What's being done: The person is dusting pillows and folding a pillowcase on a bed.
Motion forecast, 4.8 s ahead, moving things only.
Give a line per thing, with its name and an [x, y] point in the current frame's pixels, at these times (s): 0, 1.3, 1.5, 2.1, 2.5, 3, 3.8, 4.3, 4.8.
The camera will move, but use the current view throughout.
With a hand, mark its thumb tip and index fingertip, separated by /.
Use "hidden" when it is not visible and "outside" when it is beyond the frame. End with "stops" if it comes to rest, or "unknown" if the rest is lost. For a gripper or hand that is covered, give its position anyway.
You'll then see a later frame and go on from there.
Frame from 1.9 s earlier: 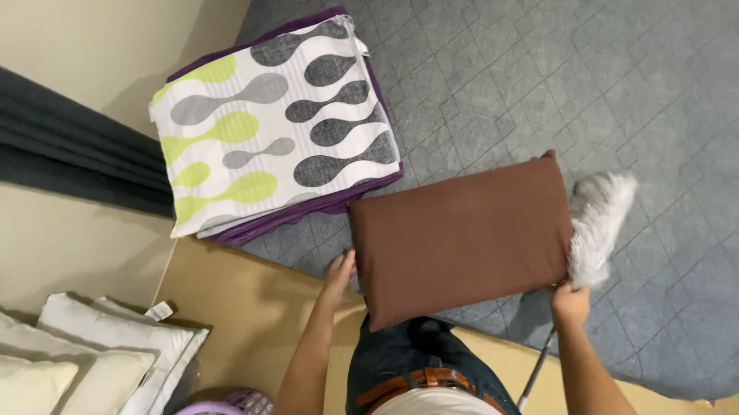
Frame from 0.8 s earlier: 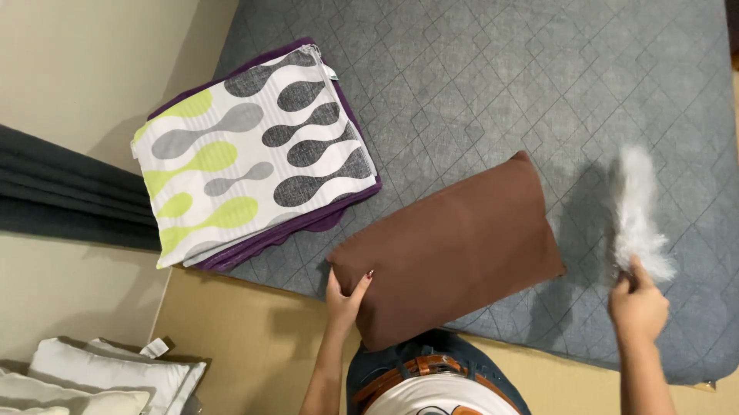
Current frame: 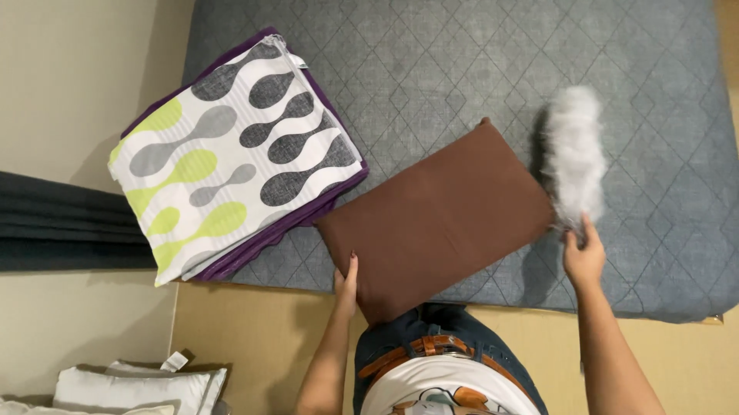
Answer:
grey fluffy duster: [575, 173] [571, 144] stops
brown pillowcase: [436, 221] [482, 204] [471, 204] [466, 209] [466, 210] [464, 202] [472, 215] [475, 212] [480, 198]
left hand: [350, 254]/[338, 252] [442, 272]/[440, 249] [417, 255]/[419, 249] [403, 266]/[415, 254] [394, 234]/[421, 226] [365, 218]/[392, 208] [401, 262]/[405, 264] [396, 256]/[395, 265] [398, 239]/[394, 248]
right hand: [573, 231]/[586, 214] [528, 247]/[526, 236] [520, 252]/[521, 241] [505, 251]/[513, 241] [495, 266]/[514, 255] [415, 295]/[413, 283] [468, 295]/[466, 287] [452, 275]/[460, 277] [445, 283]/[459, 266]

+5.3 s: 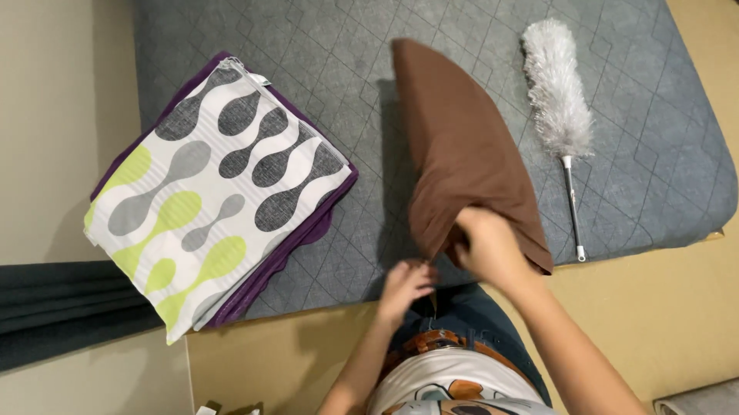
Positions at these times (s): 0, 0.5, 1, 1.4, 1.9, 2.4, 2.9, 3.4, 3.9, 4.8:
brown pillowcase: [468, 156] [449, 180] [441, 163] [441, 138] [447, 134] [475, 149] [496, 140] [504, 115] [482, 92] [474, 150]
white bamboo foam pillow: hidden hidden hidden hidden [407, 223] [447, 247] [434, 229] [470, 200] [500, 175] [449, 210]
left hand: [422, 270]/[428, 268] [428, 277]/[389, 255] [425, 284]/[366, 253] [410, 236]/[339, 213] [380, 229]/[377, 208] [419, 253]/[427, 235] [389, 213]/[389, 197] [398, 192]/[403, 176] [468, 208]/[454, 224] [474, 225]/[470, 213]
right hand: [459, 242]/[452, 222] [458, 285]/[452, 286] [417, 241]/[419, 245] [406, 229]/[405, 217] [398, 230]/[409, 190] [436, 256]/[450, 218] [452, 233]/[455, 215] [529, 190]/[532, 184] [540, 160]/[567, 126] [514, 254]/[516, 249]

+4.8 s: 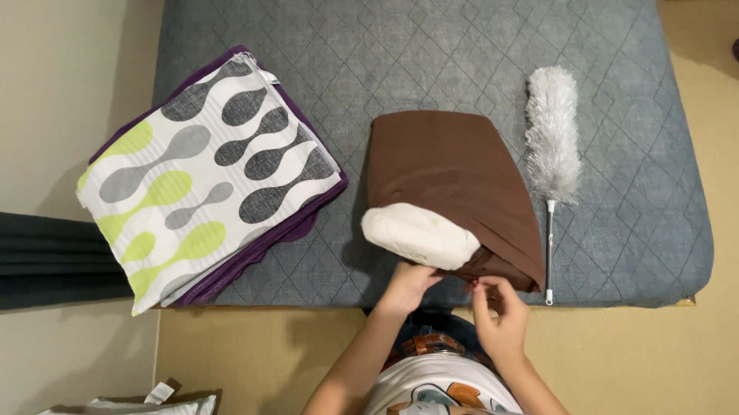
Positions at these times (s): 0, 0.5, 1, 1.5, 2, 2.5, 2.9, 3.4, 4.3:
brown pillowcase: [453, 182] [468, 179] [465, 163] [464, 154] [435, 167] [439, 156] [576, 165] [519, 241] [465, 242]
white bamboo foam pillow: [420, 235] [459, 252] [472, 239] [491, 227] [476, 242] [481, 223] [459, 238] [419, 279] [357, 259]
left hand: [442, 254]/[443, 241] [472, 286]/[475, 276] [477, 266]/[463, 222] [490, 236]/[479, 223] [448, 249]/[438, 240] [442, 238]/[424, 212] [480, 270]/[425, 193] [423, 254]/[413, 242] [351, 269]/[339, 267]
right hand: [472, 289]/[476, 284] [507, 256]/[521, 257] [491, 239]/[508, 234] [523, 221]/[558, 204] [531, 221]/[545, 204] [528, 205]/[526, 200] [526, 193]/[534, 177] [434, 205]/[440, 188] [387, 301]/[400, 291]

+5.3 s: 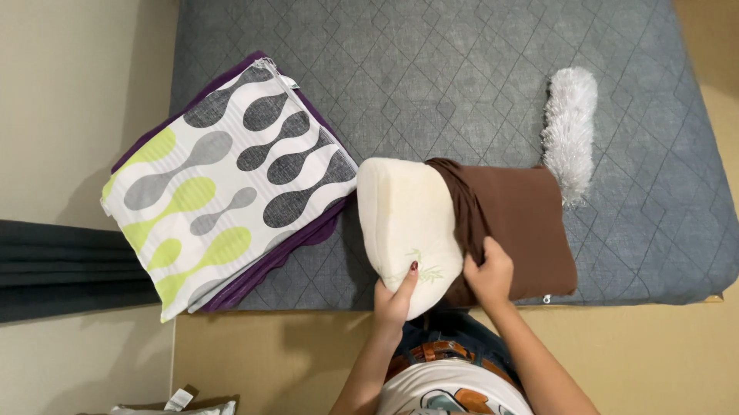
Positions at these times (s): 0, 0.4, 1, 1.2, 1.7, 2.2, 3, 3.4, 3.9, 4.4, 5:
brown pillowcase: [508, 228] [506, 214] [473, 235] [484, 231] [509, 207] [508, 204] [518, 189] [521, 188] [470, 227] [495, 220] [521, 210]
white bamboo foam pillow: [409, 231] [415, 226] [368, 239] [374, 236] [399, 243] [397, 239] [409, 252] [410, 245] [374, 267] [392, 284] [408, 267]
left hand: [412, 270]/[412, 259] [406, 282]/[402, 270] [369, 268]/[372, 266] [373, 263]/[380, 254] [409, 270]/[418, 258] [415, 281]/[412, 261] [430, 283]/[422, 259] [413, 264]/[423, 257] [377, 327]/[370, 317] [397, 349]/[393, 337] [434, 283]/[388, 218]
right hand: [469, 253]/[482, 255] [489, 246]/[501, 240] [452, 278]/[446, 308] [455, 278]/[444, 305] [542, 236]/[516, 262] [577, 217]/[554, 240] [506, 244]/[484, 267] [525, 233]/[506, 257] [517, 270]/[507, 287] [390, 218]/[401, 208] [424, 240]/[437, 241]

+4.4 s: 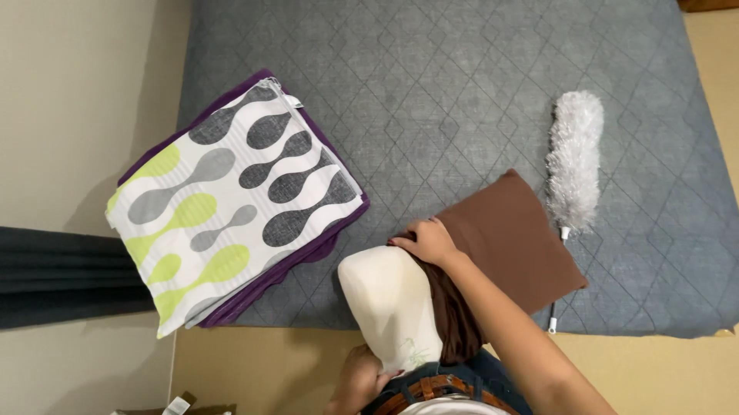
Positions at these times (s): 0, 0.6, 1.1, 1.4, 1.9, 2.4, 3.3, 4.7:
brown pillowcase: [499, 248] [526, 246] [545, 239] [530, 257] [504, 239] [537, 241] [540, 198] [491, 232]
white bamboo foam pillow: [393, 305] [408, 296] [431, 297] [443, 288] [392, 248] [434, 260] [438, 262] [414, 273]
left hand: [395, 373]/[392, 360] [434, 314]/[390, 245] [429, 320]/[415, 300] [420, 307]/[404, 292] [388, 287]/[375, 285] [447, 315]/[442, 301] [427, 295]/[451, 284] [382, 278]/[371, 277]
right hand: [393, 240]/[405, 230] [426, 270]/[439, 272] [464, 226]/[476, 229] [518, 189]/[535, 196] [431, 276]/[441, 274] [506, 258]/[518, 260] [499, 270]/[520, 261] [501, 300]/[516, 292]

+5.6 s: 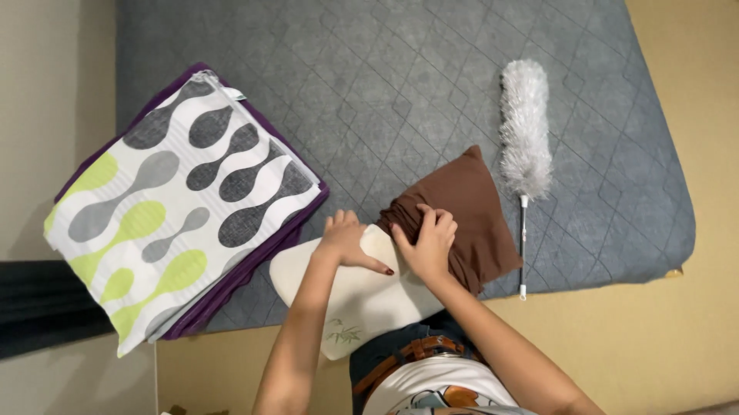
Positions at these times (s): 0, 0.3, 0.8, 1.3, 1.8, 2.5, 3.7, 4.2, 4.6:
brown pillowcase: [464, 217] [460, 226] [502, 197] [517, 186] outside [493, 287] [519, 99] [445, 192] [461, 121]
white bamboo foam pillow: [364, 290] [356, 320] [410, 337] [369, 237] [370, 231] [363, 314] stops
left hand: [386, 275]/[367, 240] [402, 297]/[378, 270] [363, 371]/[363, 347] [383, 256]/[361, 218] [390, 301]/[380, 245] [456, 286]/[446, 272] [282, 220]/[276, 183] [304, 246]/[286, 192] [335, 274]/[333, 251]
right hand: [393, 233]/[421, 208] [397, 230]/[409, 217] [541, 164]/[549, 156] [610, 165]/[616, 166] outside [468, 328]/[441, 317] [555, 170]/[569, 129] [509, 217]/[510, 189] [478, 282]/[485, 259]

